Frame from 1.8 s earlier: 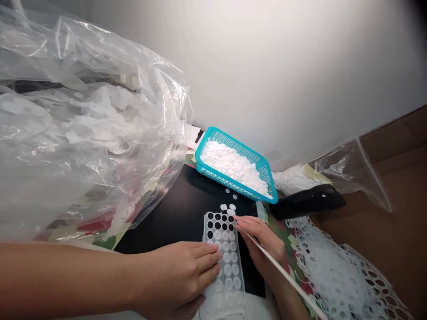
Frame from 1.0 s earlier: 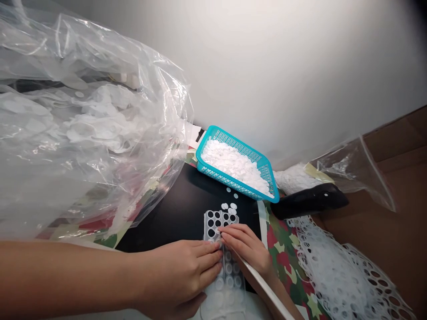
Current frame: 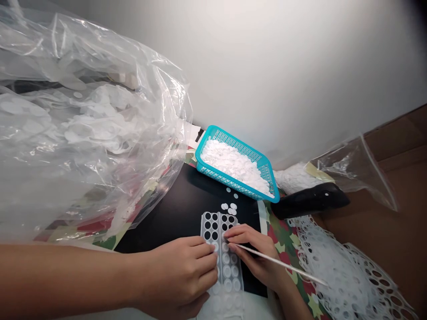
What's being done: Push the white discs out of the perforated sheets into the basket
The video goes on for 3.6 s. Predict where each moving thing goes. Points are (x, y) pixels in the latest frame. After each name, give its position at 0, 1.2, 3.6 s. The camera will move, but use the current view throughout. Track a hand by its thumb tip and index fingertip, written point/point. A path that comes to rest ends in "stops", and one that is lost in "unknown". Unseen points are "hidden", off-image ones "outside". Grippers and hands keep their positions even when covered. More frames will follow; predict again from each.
translucent perforated disc sheet: (222, 265) (209, 269) (209, 260)
white pen-like pointed tool: (275, 260) (222, 264) (222, 264)
left hand: (208, 293)/(216, 283) (198, 314)/(185, 313) (190, 304)/(184, 305)
right hand: (235, 245)/(232, 247) (237, 233)/(230, 217) (229, 211)/(233, 213)

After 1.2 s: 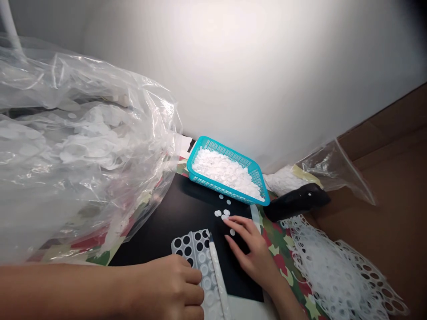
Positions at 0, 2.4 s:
translucent perforated disc sheet: (204, 277) (203, 268)
left hand: outside (185, 315)/(178, 316)
right hand: (230, 239)/(223, 224) (221, 218)/(225, 220)

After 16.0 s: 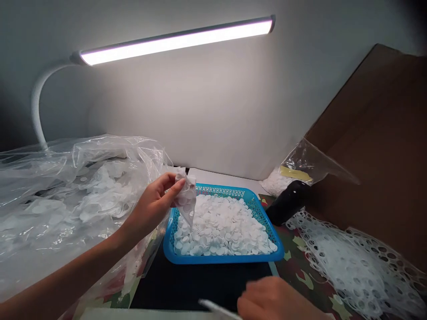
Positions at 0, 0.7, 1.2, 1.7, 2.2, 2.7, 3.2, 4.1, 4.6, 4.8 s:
blue plastic basket of white discs: (223, 226) (213, 263) (231, 300) (217, 296) (208, 279) (204, 248) stops
translucent perforated disc sheet: (185, 196) (184, 226) (196, 206) (203, 211) (202, 217) (199, 223) (215, 279) (213, 267) (206, 264) (202, 263)
white pen-like pointed tool: hidden hidden (256, 247) (242, 245) (232, 210) (237, 193) (256, 213) (257, 226) (257, 238) (260, 241)
left hand: (185, 181)/(187, 186) (193, 196)/(184, 207) (197, 198)/(192, 201) (202, 206)/(198, 212) (199, 203)/(198, 216) (202, 236)/(203, 238) (204, 241)/(203, 238) (206, 237)/(207, 220) (205, 237)/(212, 229) (204, 233)/(214, 232)

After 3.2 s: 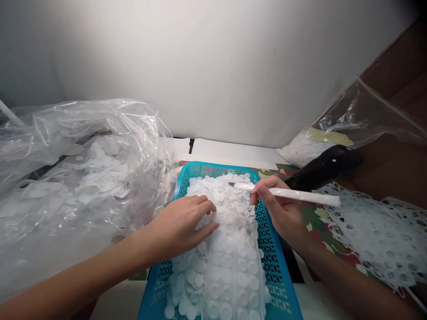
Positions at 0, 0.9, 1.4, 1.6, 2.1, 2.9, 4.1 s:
translucent perforated disc sheet: (231, 262) (227, 250) (219, 247) (214, 247) (213, 242) (215, 244) (217, 231)
white pen-like pointed tool: (286, 193) (285, 210) (283, 223) (290, 227) (285, 235) (270, 250) (288, 238)
left hand: (215, 222)/(214, 218) (217, 218)/(218, 199) (216, 219)/(225, 209) (215, 215)/(227, 212) (216, 214)/(223, 201) (218, 217)/(227, 205) (216, 215)/(218, 184)
right hand: (259, 187)/(255, 196) (254, 216)/(239, 215) (247, 223)/(249, 230) (250, 213)/(238, 204) (245, 222)/(231, 215) (238, 232)/(221, 217) (247, 215)/(230, 208)

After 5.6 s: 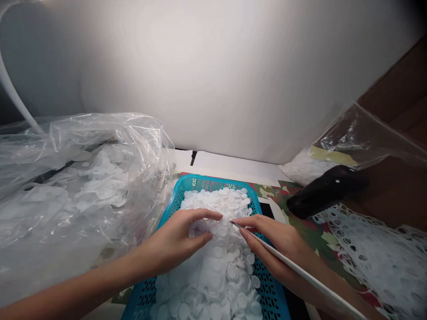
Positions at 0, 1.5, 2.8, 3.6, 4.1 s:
white pen-like pointed tool: (297, 269) (273, 264) (283, 267) (299, 270) (278, 275)
left hand: (210, 233)/(222, 219) (214, 237)/(225, 220) (215, 234)/(224, 210) stops
right hand: (248, 233)/(234, 228) (233, 235)/(226, 236) (246, 227)/(232, 220) (244, 239)/(232, 235) (233, 247)/(219, 237)

